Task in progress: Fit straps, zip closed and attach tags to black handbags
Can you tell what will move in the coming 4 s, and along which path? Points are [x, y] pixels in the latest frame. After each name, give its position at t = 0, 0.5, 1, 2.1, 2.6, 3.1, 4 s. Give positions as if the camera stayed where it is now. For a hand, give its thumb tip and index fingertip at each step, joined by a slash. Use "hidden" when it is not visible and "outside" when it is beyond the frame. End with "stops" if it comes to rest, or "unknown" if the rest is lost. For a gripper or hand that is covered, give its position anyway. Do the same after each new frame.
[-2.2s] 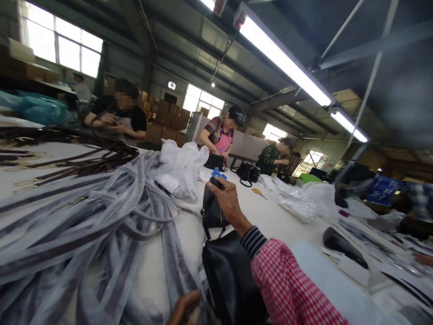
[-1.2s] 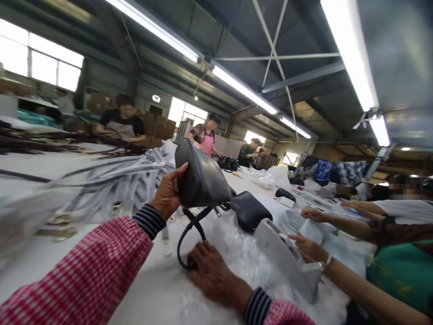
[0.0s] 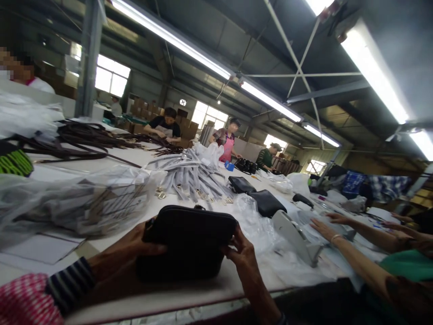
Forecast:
black handbag with gold clasp: [187, 244] [185, 243] [190, 242] [176, 227] [164, 256] [181, 220] [193, 215]
left hand: [164, 247]/[170, 220] [164, 234]/[163, 225] [159, 211]/[158, 212] [170, 203]/[173, 202] [178, 206]/[183, 192] [181, 199]/[190, 188] [246, 239]/[250, 227]
right hand: [221, 244]/[225, 225] [221, 248]/[224, 230] [216, 254]/[221, 242] unknown

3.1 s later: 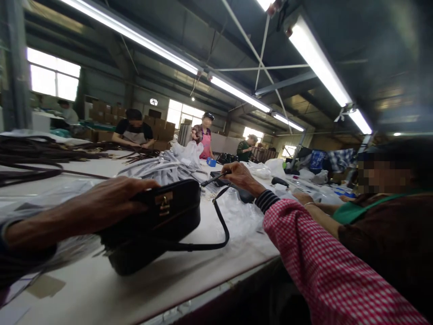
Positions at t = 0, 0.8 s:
black handbag with gold clasp: [154, 224] [170, 217]
left hand: [149, 203]/[160, 190] [221, 227]/[226, 215]
right hand: [221, 178]/[221, 178] [261, 180]/[253, 171]

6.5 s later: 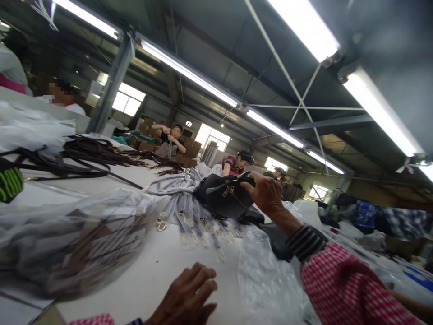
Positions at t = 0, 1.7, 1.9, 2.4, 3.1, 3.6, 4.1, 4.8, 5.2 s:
black handbag with gold clasp: [223, 196] [261, 255] stops
black handbag with gray lining: hidden [213, 279] [213, 288] [232, 317] outside outside outside outside outside
left hand: [213, 298]/[216, 293] [148, 210]/[140, 211] [164, 212]/[160, 201] [206, 231]/[188, 207] [179, 184]/[169, 176] [309, 229]/[287, 229] [295, 217]/[293, 214] [300, 218]/[300, 213] [304, 231]/[288, 230]
right hand: [242, 183]/[247, 182] [280, 231]/[272, 247] [276, 225]/[270, 224] [293, 248]/[286, 223] [315, 235]/[302, 224] [305, 227]/[291, 212] [300, 221]/[292, 215] [306, 224]/[316, 219] [327, 219]/[329, 214]

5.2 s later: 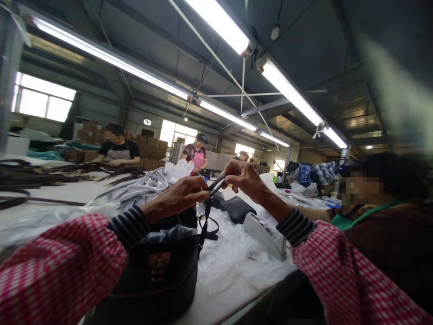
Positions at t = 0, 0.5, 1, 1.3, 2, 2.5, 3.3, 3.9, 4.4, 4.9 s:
black handbag with gray lining: [149, 276] [146, 283] [148, 282] [152, 281] [154, 281] [148, 287] [155, 282] [151, 286] [146, 284] [143, 283]
left hand: [212, 195]/[206, 198] [208, 183]/[204, 185] [181, 220]/[173, 225] [182, 193]/[189, 193] [198, 198]/[195, 201] [218, 203]/[208, 206] [217, 197]/[205, 206] [207, 198]/[201, 202] [190, 180]/[192, 190] [162, 219]/[166, 218]
right hand: [225, 181]/[227, 178] [200, 211]/[197, 209] [205, 220]/[207, 218] [196, 211]/[195, 216] [208, 201]/[206, 191] [213, 195]/[214, 187] [234, 186]/[229, 179] [242, 188]/[239, 187] [206, 189]/[201, 193] [210, 189]/[205, 191]

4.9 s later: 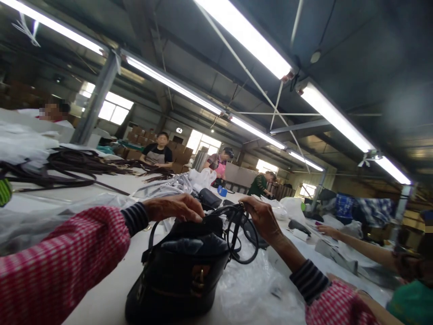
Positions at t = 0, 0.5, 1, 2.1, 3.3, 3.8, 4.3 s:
black handbag with gray lining: [179, 280] [178, 276] [175, 274] [178, 270] [173, 278] [173, 277] [177, 280]
left hand: [201, 223]/[202, 223] [182, 208]/[180, 205] [186, 204]/[180, 206] [133, 226]/[141, 216] [190, 219]/[181, 225] [145, 197]/[140, 203] unknown
right hand: [244, 204]/[238, 205] [237, 220]/[232, 223] [238, 218]/[230, 218] [250, 226]/[243, 223] [242, 212]/[236, 208] [240, 223]/[234, 224] [245, 212]/[238, 209]

